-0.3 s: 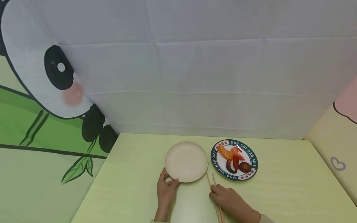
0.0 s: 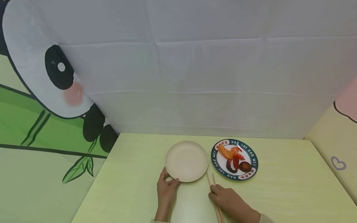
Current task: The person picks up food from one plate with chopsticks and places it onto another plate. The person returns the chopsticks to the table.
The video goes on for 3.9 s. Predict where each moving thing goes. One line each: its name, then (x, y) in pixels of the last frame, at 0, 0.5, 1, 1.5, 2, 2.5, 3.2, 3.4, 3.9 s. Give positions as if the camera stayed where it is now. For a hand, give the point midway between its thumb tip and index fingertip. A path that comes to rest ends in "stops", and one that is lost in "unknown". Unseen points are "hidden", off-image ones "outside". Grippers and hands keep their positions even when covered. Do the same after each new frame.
right hand: (207, 198) (206, 200) (207, 200) (206, 204) (206, 203) (206, 205) (206, 207) (206, 204) (215, 196)

